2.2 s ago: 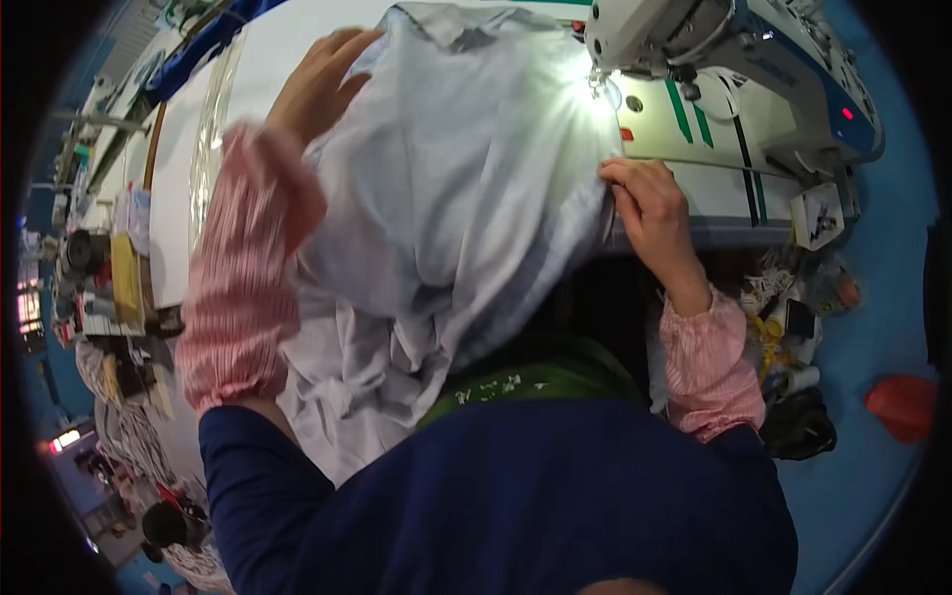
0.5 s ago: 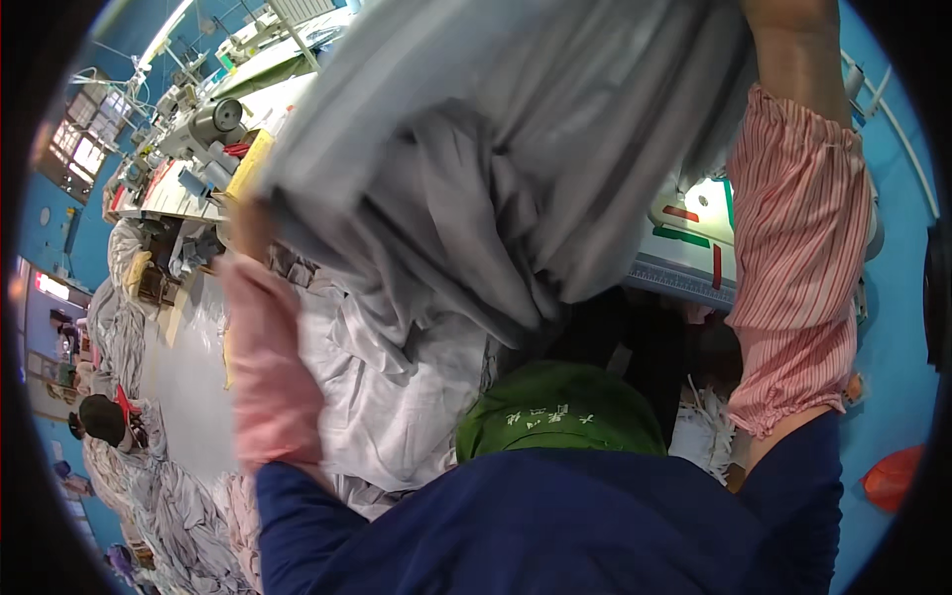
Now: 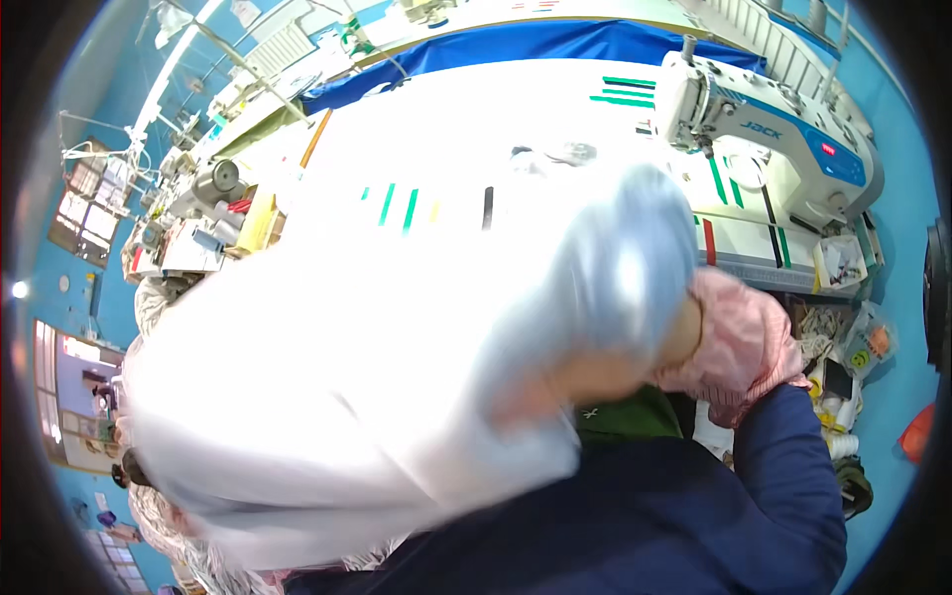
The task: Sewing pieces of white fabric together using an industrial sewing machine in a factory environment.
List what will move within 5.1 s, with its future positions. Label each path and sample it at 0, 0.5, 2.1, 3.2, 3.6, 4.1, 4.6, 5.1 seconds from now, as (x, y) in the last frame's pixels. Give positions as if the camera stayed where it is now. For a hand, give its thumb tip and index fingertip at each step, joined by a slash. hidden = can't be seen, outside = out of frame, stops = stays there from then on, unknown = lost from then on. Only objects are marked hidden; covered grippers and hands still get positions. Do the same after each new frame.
large white fabric piece: (387, 387) (625, 381) (557, 205) (597, 242) (597, 242) (582, 233) (570, 271) (553, 320)
left hand: (177, 440)/(176, 424) (518, 323)/(527, 303) (484, 74)/(481, 68) (644, 155)/(639, 152) (639, 159)/(643, 151) (610, 165)/(609, 142) (481, 177)/(469, 164) (618, 402)/(616, 393)
right hand: (549, 326)/(557, 241) (731, 423)/(736, 375) (595, 347)/(589, 324) (623, 401)/(619, 400) (625, 403)/(618, 398) (620, 425)/(615, 418) (605, 490)/(600, 441) (582, 514)/(579, 504)

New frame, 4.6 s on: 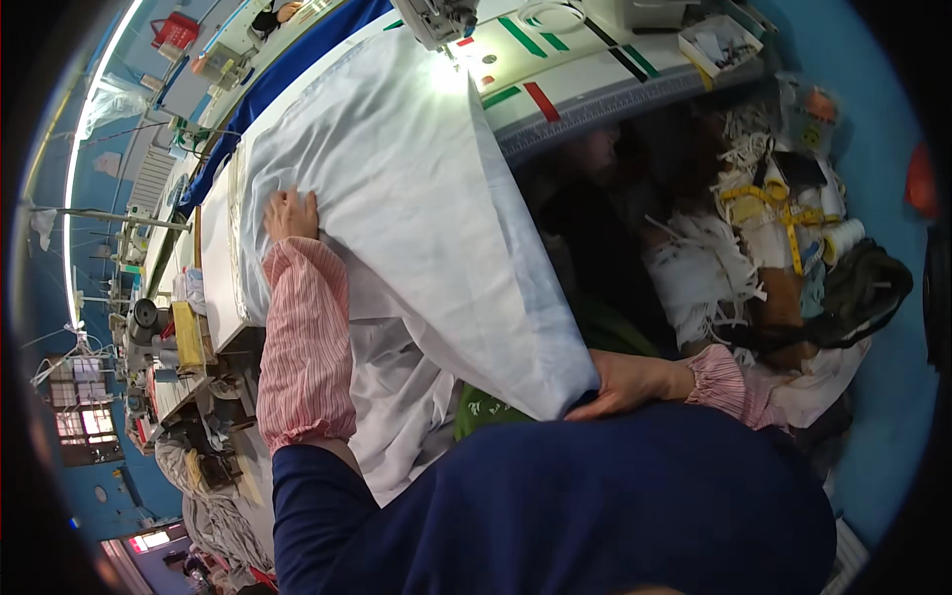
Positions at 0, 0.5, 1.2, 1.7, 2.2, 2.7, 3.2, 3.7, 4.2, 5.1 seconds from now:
large white fabric piece: (409, 223) (375, 285) (387, 310) (396, 314) (407, 244) (409, 193) (405, 157) (406, 155) (402, 162) (368, 183)
left hand: (308, 193)/(295, 189) (511, 325)/(518, 314) (508, 393)/(511, 368) (551, 452)/(553, 450) (497, 331)/(499, 315) (354, 166)/(336, 153) (342, 120)/(336, 116) (337, 90)/(327, 99) (332, 68)/(322, 75) (308, 67)/(304, 58)
right hand: (567, 425)/(532, 373) (551, 465)/(556, 449) (565, 346)/(548, 344) (593, 379)/(588, 384) (605, 367)/(594, 364) (590, 321)/(577, 314) (572, 254)/(557, 242) (541, 192)/(526, 177) (502, 126)/(487, 116) (456, 109)/(442, 109)

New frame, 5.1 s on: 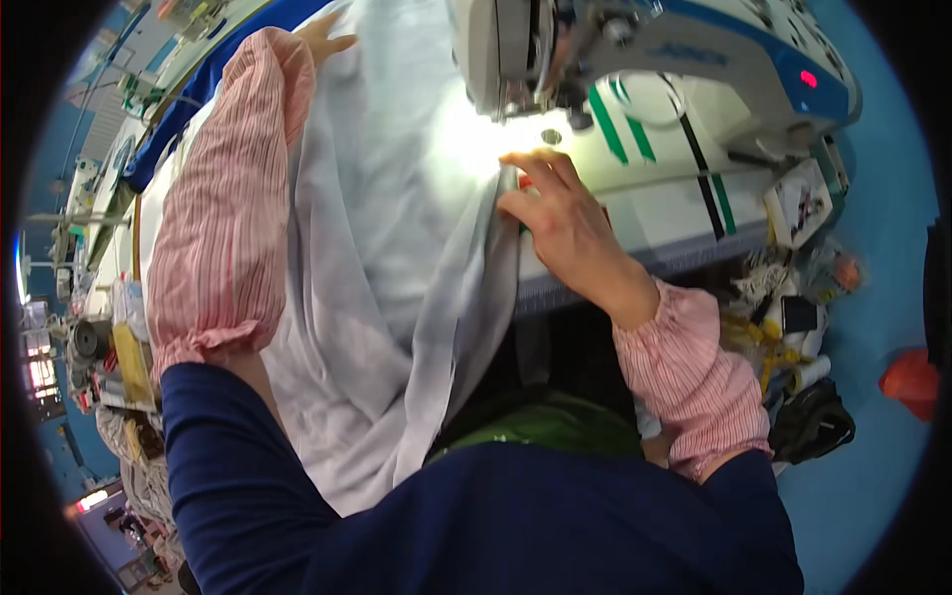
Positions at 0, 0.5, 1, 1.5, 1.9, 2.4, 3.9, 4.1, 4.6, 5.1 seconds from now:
large white fabric piece: (387, 238) (369, 340) (369, 434) (392, 480) (396, 427) (423, 289) (424, 212) (424, 205) (413, 208) (344, 274)
left hand: (346, 34)/(345, 18) (454, 404)/(443, 396) (384, 516)/(380, 513) (505, 564)/(503, 567) (462, 488)/(455, 475) (394, 267)/(354, 235) (373, 65)/(349, 59) (391, 42)/(362, 46) (380, 32)/(354, 24) (271, 307)/(239, 268)
right hand: (531, 210)/(514, 205) (494, 378)/(495, 373) (495, 515)/(491, 518) (538, 542)/(533, 555) (542, 549)/(535, 565) (559, 444)/(560, 441) (559, 255)/(563, 243) (558, 222)/(561, 211) (536, 169)/(538, 161) (357, 468)/(361, 465)

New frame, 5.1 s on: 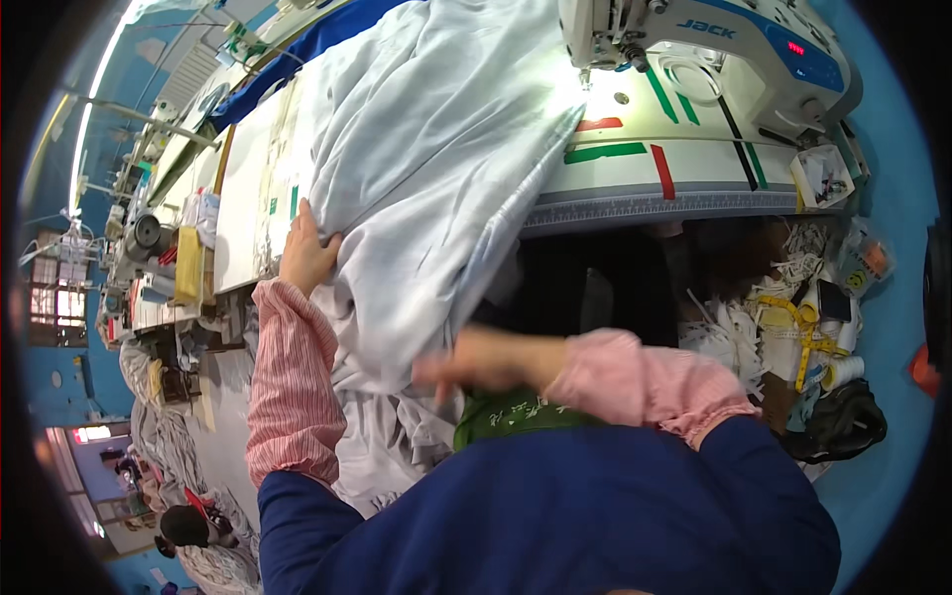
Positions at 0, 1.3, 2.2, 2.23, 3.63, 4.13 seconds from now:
large white fabric piece: (424, 193) (454, 277) (465, 346) (463, 346) (506, 198) (513, 180)
left hand: (338, 234)/(312, 195) (406, 173)/(404, 158) (561, 469)/(568, 432) (558, 468)/(565, 432) (466, 170)/(433, 142) (461, 112)/(444, 105)
right hand: (414, 368)/(415, 376) (462, 554)/(427, 494) (597, 415)/(581, 414) (601, 419)/(589, 416) (630, 381)/(630, 372) (631, 320)/(631, 310)

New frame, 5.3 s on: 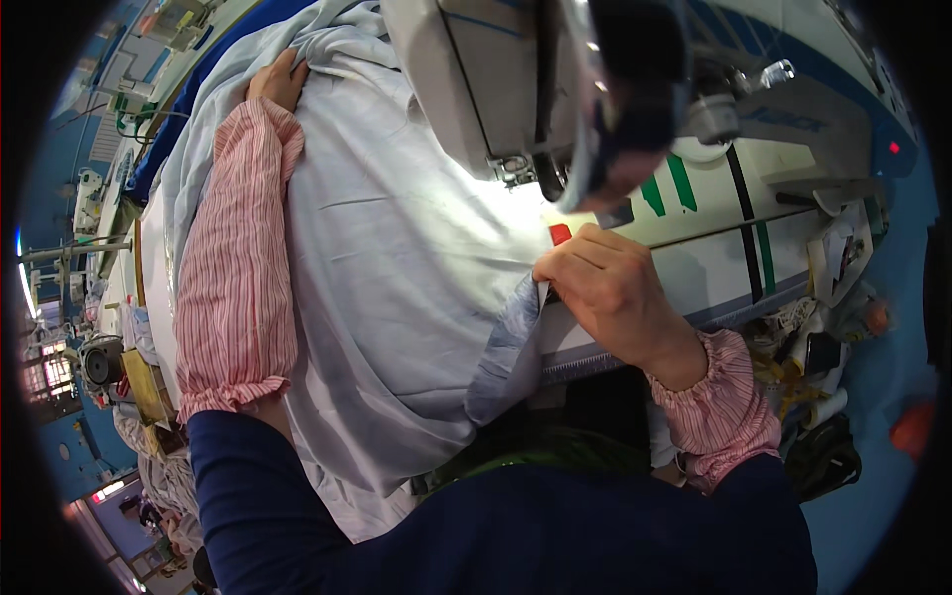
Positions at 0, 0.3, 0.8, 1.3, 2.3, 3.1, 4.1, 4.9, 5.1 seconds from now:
large white fabric piece: (387, 260) (379, 243) (363, 304) (330, 342) (462, 544) (427, 580) (428, 402) (398, 318) (400, 313)
left hand: (309, 59)/(297, 57) (301, 39)/(291, 40) (320, 133)/(305, 96) (438, 431)/(437, 429) (290, 400)/(284, 372) outside/(539, 592) (323, 324)/(294, 309) (287, 186)/(271, 196) (285, 146)/(268, 152)
right hand: (560, 279)/(551, 274) (559, 236)/(544, 224) (540, 363)/(519, 352) (461, 384)/(458, 367) outside (551, 578)/(532, 579) (584, 508)/(576, 514) (583, 445)/(577, 446) (574, 425)/(573, 423)

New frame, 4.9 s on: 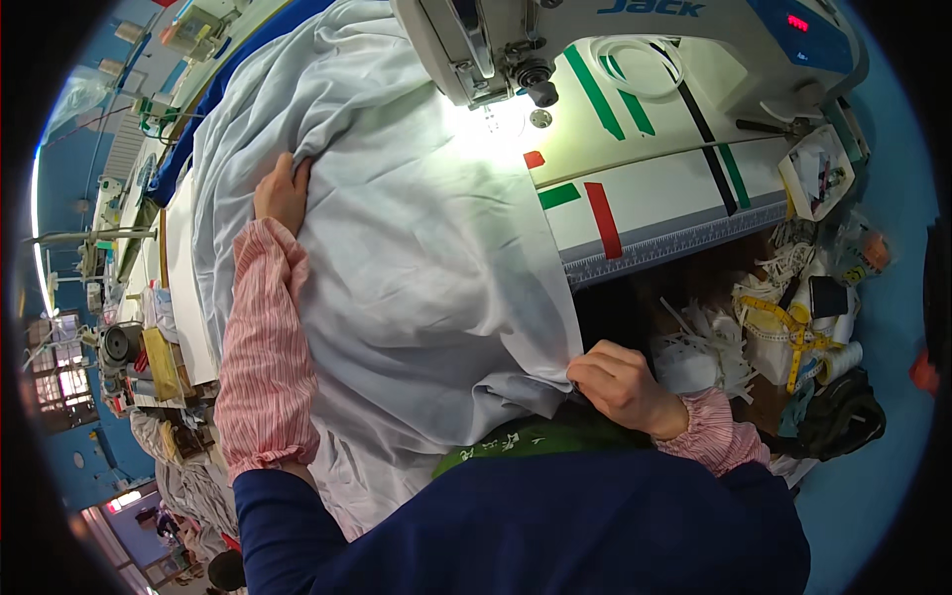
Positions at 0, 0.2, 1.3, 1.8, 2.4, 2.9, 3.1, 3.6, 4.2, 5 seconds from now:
large white fabric piece: (402, 253) (403, 249) (398, 200) (376, 182) (351, 225) (348, 252) (333, 290) (292, 367) (312, 395) (342, 378)
left hand: (307, 157)/(292, 168) (304, 127)/(290, 134) (307, 36)/(305, 34) (347, 146)/(314, 90) (203, 205)/(193, 186) (335, 251)/(314, 203) (476, 428)/(488, 399) (384, 439)/(393, 431) (446, 465)/(450, 463) (476, 469)/(485, 470)
right hand: (584, 379)/(576, 375) (570, 351)/(567, 344) (519, 168)/(515, 155) (524, 287)/(544, 221) (488, 374)/(476, 363) (505, 429)/(501, 424) (499, 446)/(496, 442) (478, 472)/(471, 455) (518, 434)/(469, 454) (551, 430)/(536, 438)

